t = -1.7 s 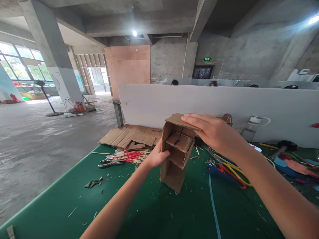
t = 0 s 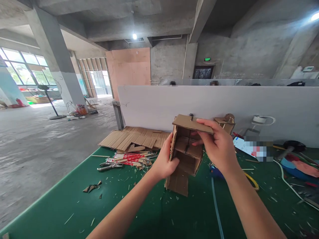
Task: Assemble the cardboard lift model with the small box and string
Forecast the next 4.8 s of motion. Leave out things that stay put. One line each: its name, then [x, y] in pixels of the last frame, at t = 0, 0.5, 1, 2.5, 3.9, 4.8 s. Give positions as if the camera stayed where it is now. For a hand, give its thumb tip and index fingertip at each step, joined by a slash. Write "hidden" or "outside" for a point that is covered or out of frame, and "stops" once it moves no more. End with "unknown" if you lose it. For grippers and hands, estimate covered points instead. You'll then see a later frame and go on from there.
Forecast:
left hand: [177, 158]/[174, 134] [176, 157]/[174, 132] [176, 158]/[174, 132] [180, 158]/[169, 131] [194, 129]/[209, 125] [191, 130]/[207, 122]
right hand: [199, 130]/[197, 121] [195, 127]/[195, 122] [196, 126]/[196, 123] [197, 130]/[200, 120] [197, 131]/[208, 126] [199, 129]/[197, 131]

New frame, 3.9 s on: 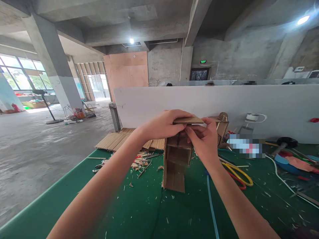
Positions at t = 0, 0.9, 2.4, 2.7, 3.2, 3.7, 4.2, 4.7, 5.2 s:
left hand: [183, 125]/[197, 121] [180, 127]/[195, 119] [186, 120]/[193, 114] [180, 119]/[189, 119] [176, 116]/[187, 117] [173, 117]/[182, 116] [174, 116]/[182, 118] stops
right hand: [186, 127]/[197, 123] [188, 126]/[187, 128] [192, 130]/[198, 139] [180, 138]/[184, 144] [176, 130]/[177, 137] [175, 129]/[174, 134] stops

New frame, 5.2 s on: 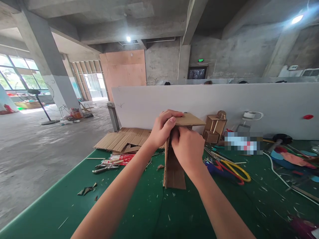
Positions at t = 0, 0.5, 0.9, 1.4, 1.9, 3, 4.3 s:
left hand: [176, 116]/[185, 118] [176, 116]/[185, 116] [169, 116]/[183, 116] [170, 116]/[184, 117] [170, 116]/[182, 115] [166, 118]/[173, 111] [177, 129]/[175, 111]
right hand: [177, 128]/[174, 132] [176, 130]/[174, 134] [174, 131]/[172, 132] [176, 130]/[173, 131] [176, 129]/[172, 132] [187, 126]/[184, 118] [193, 126]/[187, 117]

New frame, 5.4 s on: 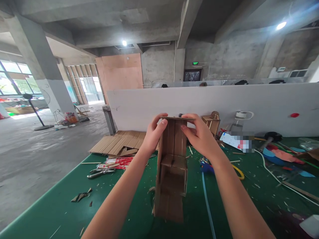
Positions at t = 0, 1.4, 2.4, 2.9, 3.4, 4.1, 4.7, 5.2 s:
cardboard lift model with small box and string: [172, 166] [177, 155] [176, 153] [171, 149] [165, 147] stops
left hand: [166, 120]/[169, 117] [174, 135]/[174, 124] [171, 127]/[173, 119] [166, 127]/[168, 118] [160, 127]/[161, 117] [161, 131]/[162, 117] [161, 130]/[159, 111] [160, 127]/[158, 111]
right hand: [182, 126]/[180, 118] [187, 133]/[185, 124] [157, 217]/[150, 217] [162, 207]/[160, 211] [196, 203]/[187, 204] [177, 166]/[174, 158] [175, 163]/[172, 157] [176, 162]/[173, 157]

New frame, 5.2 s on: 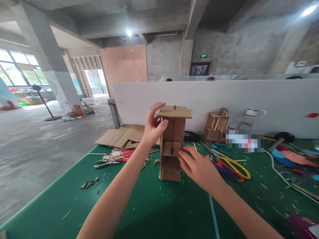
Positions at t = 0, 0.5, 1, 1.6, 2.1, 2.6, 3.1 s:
cardboard lift model with small box and string: [172, 141] [173, 140] [172, 134] [173, 134] [171, 136] [168, 138] [175, 146]
left hand: [169, 122]/[166, 105] [169, 117]/[168, 103] [165, 106]/[166, 94] [168, 106]/[169, 95] unknown
right hand: [182, 158]/[179, 153] [183, 157]/[180, 152] [183, 157]/[180, 152] [183, 164]/[179, 159] [171, 197]/[170, 189] [195, 167]/[198, 172] [195, 134]/[194, 122]

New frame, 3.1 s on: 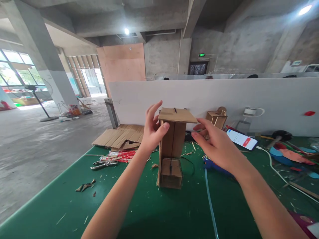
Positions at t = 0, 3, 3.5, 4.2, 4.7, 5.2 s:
cardboard lift model with small box and string: [172, 147] [168, 126] [159, 125] [156, 128] [153, 129] [157, 130]
left hand: [169, 124]/[162, 102] [141, 92]/[143, 99] [133, 94]/[136, 100] [136, 97]/[139, 101] [133, 100]/[136, 104] [136, 101]/[136, 106]
right hand: [193, 133]/[192, 121] [172, 162]/[171, 163] [191, 151]/[190, 152] [194, 145]/[188, 130] [205, 134]/[204, 135] [164, 192]/[159, 169]

